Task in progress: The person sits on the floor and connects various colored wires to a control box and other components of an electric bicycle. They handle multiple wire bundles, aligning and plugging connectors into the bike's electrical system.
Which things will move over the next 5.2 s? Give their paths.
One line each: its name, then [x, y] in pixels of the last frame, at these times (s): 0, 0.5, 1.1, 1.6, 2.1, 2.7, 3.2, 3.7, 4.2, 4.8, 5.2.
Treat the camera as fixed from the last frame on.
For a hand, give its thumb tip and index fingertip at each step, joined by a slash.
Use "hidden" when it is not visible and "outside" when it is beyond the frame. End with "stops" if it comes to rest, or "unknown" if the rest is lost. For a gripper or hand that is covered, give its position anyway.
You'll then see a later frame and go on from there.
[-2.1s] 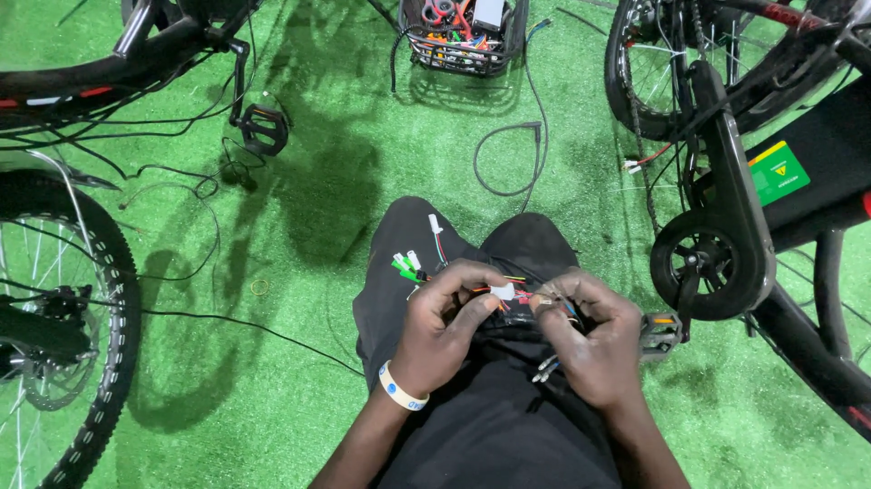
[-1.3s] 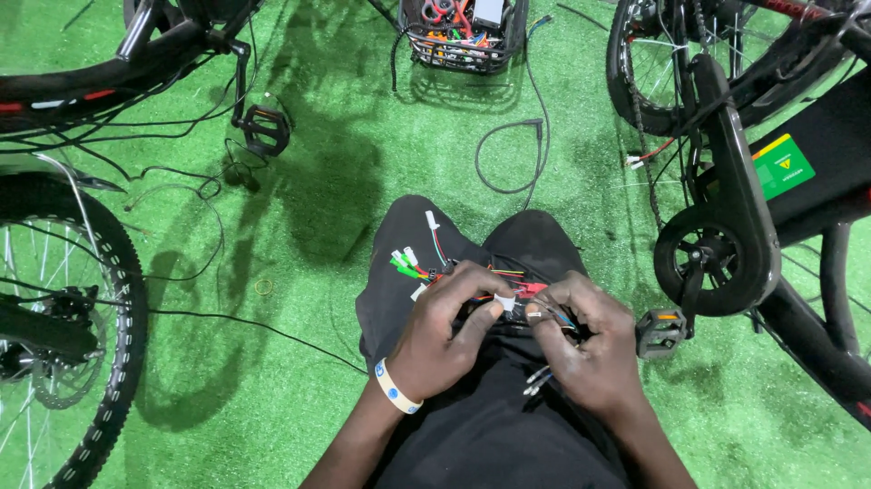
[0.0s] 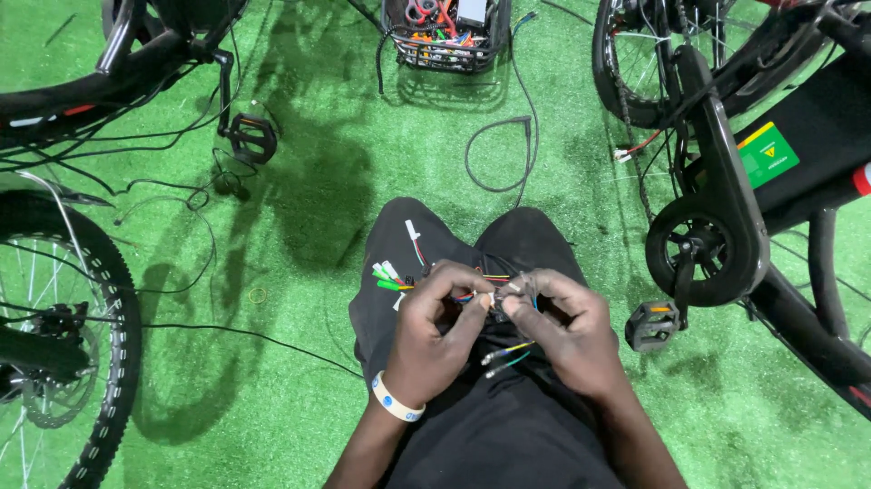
left hand: [485, 305]/[489, 294] [470, 284]/[485, 279] [480, 299]/[490, 291] [470, 295]/[480, 289] [480, 295]/[490, 289] [467, 289]/[476, 289] [457, 281]/[471, 281] [462, 284]/[470, 282] [464, 286]/[469, 280] [472, 295]/[479, 289] [481, 299]/[485, 284]
right hand: [515, 312]/[508, 300] [528, 288]/[514, 284] [525, 296]/[521, 287] [516, 313]/[525, 303] [514, 297]/[516, 289] [518, 297]/[514, 283] [536, 289]/[535, 279] [486, 331]/[485, 289] [494, 336]/[490, 293] [507, 308]/[495, 300] [510, 300]/[505, 297]

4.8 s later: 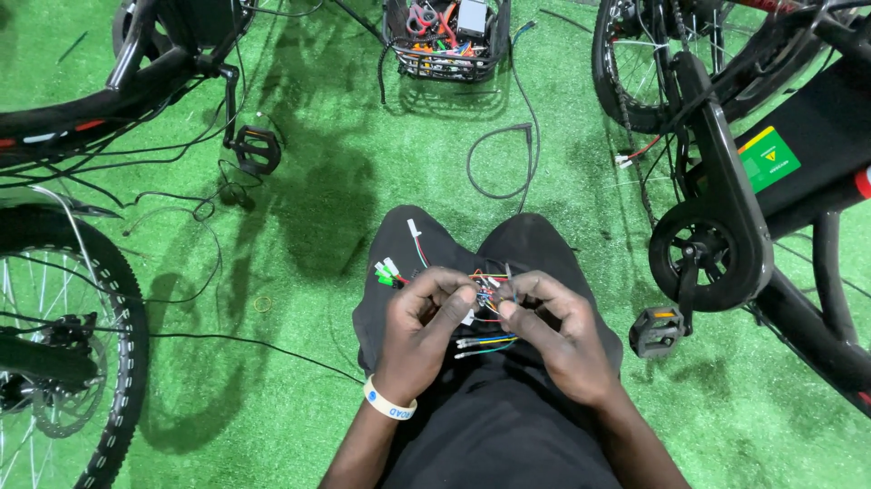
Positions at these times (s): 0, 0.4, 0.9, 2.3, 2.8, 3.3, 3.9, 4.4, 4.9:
left hand: [471, 298]/[478, 293] [479, 303]/[484, 288] [472, 302]/[475, 280] [476, 300]/[480, 282] [465, 289]/[468, 276] [468, 293]/[471, 279] [472, 299]/[471, 285] [477, 308]/[476, 294] [479, 315]/[476, 293]
right hand: [505, 311]/[494, 303] [508, 304]/[504, 300] [511, 310]/[516, 298] [515, 303]/[515, 295] [522, 293]/[530, 277] [527, 289]/[531, 281] [505, 320]/[503, 303] [518, 309]/[512, 309] [516, 319]/[514, 313]

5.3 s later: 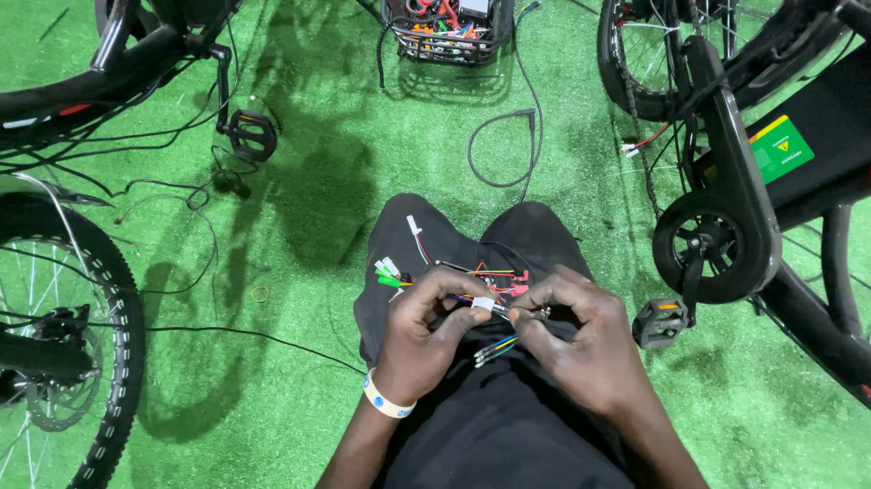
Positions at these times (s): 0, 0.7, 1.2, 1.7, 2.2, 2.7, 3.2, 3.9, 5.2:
control box with colored wire harness: [490, 288] [483, 293] [482, 295] [483, 296] [485, 292] [486, 275] [477, 267] stops
left hand: [481, 317]/[483, 298] [484, 337]/[487, 323] [487, 343]/[492, 332] [496, 352]/[500, 340] [490, 344]/[497, 334] [479, 285]/[477, 275] [469, 277]/[475, 274] [470, 284]/[477, 278] [479, 302]/[475, 285]
right hand: [518, 321]/[519, 319] [528, 337]/[518, 341] [527, 344]/[516, 347] [525, 354]/[514, 358] [517, 345]/[514, 351] [517, 306]/[517, 285] [497, 306]/[498, 281] [495, 302]/[491, 299] [508, 295]/[504, 291]

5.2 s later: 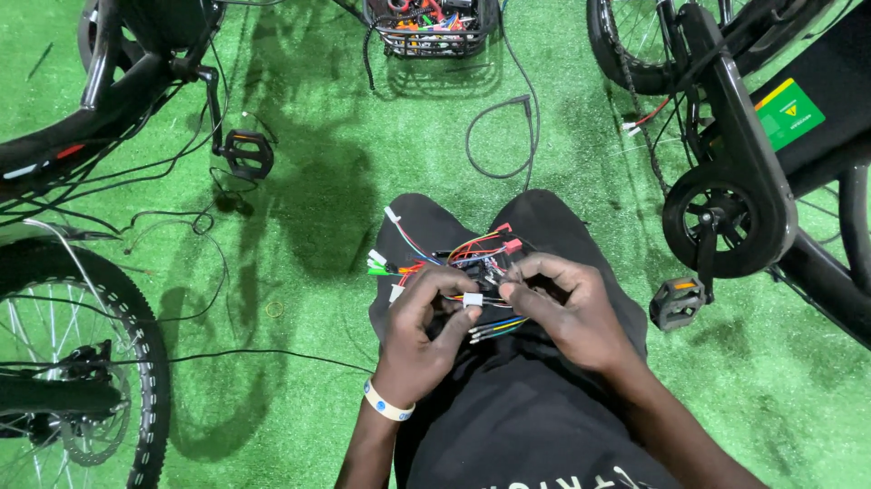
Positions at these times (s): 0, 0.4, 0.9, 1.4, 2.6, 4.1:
control box with colored wire harness: [476, 272] [475, 271] [478, 273] [481, 276] [491, 286] [498, 288]
left hand: [482, 306]/[475, 288] [457, 314]/[454, 290] [473, 318]/[460, 304] [479, 326]/[468, 314] [486, 345]/[486, 332] [499, 349]/[514, 330]
right hand: [510, 294]/[506, 291] [513, 303]/[513, 303] [504, 324]/[507, 318] [511, 318]/[500, 319] [510, 335]/[504, 347] [522, 344]/[520, 350]

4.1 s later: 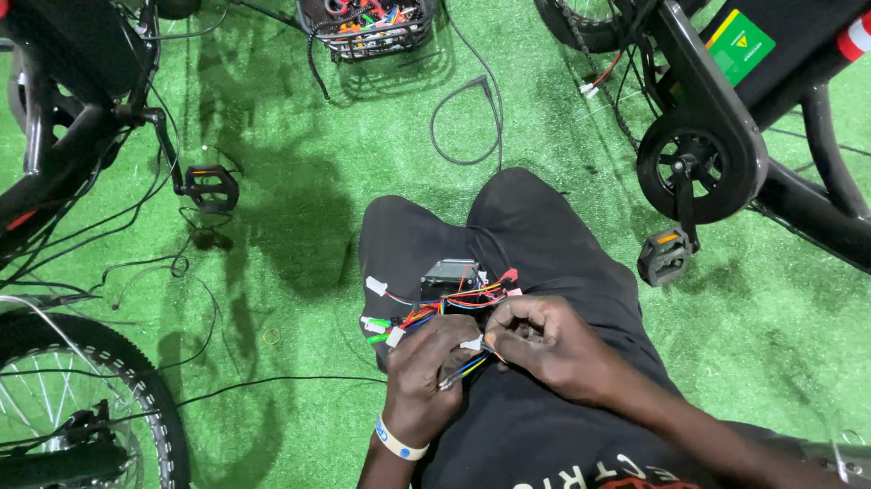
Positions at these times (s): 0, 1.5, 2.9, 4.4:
left hand: [467, 353]/[478, 333] [442, 310]/[433, 298] [445, 305]/[447, 284] [423, 300]/[431, 282]
right hand: [494, 343]/[493, 349] [490, 275]/[482, 264] [479, 307]/[467, 290] [480, 293]/[479, 265]

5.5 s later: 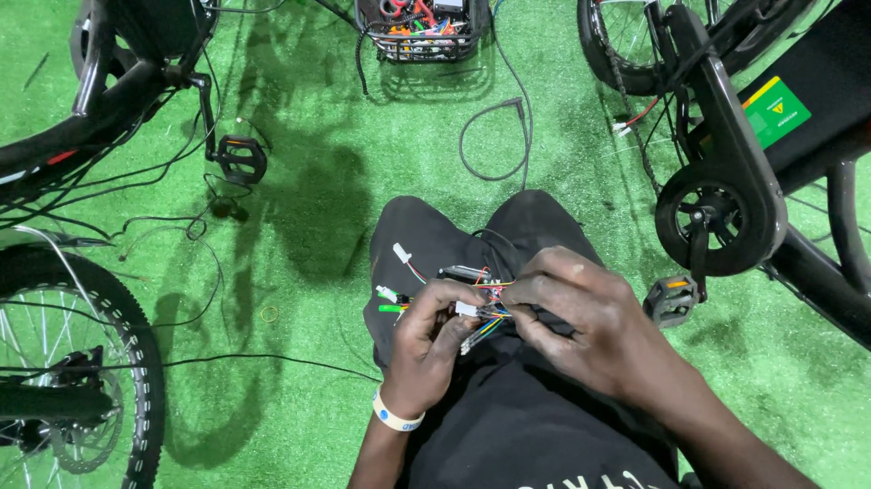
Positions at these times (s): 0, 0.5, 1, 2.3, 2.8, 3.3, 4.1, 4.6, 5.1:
control box with colored wire harness: [476, 285] [479, 285] [481, 283] [478, 289] [479, 288] [484, 286] [488, 282] [495, 282] [485, 284]
left hand: [476, 316]/[480, 303] [483, 321]/[485, 312] [481, 325]/[468, 315] [485, 349]/[490, 340] [487, 355]/[491, 342] [497, 347]/[500, 336] [503, 345]/[506, 336] [501, 340]/[500, 326] [500, 321]/[497, 303]
right hand: [517, 318]/[506, 298] [512, 311]/[515, 307] [505, 338]/[512, 329] [524, 354]/[532, 355] [529, 364]/[529, 362] [529, 352]/[531, 345] [529, 347]/[529, 336] [536, 348]/[533, 333] [520, 327]/[516, 309]

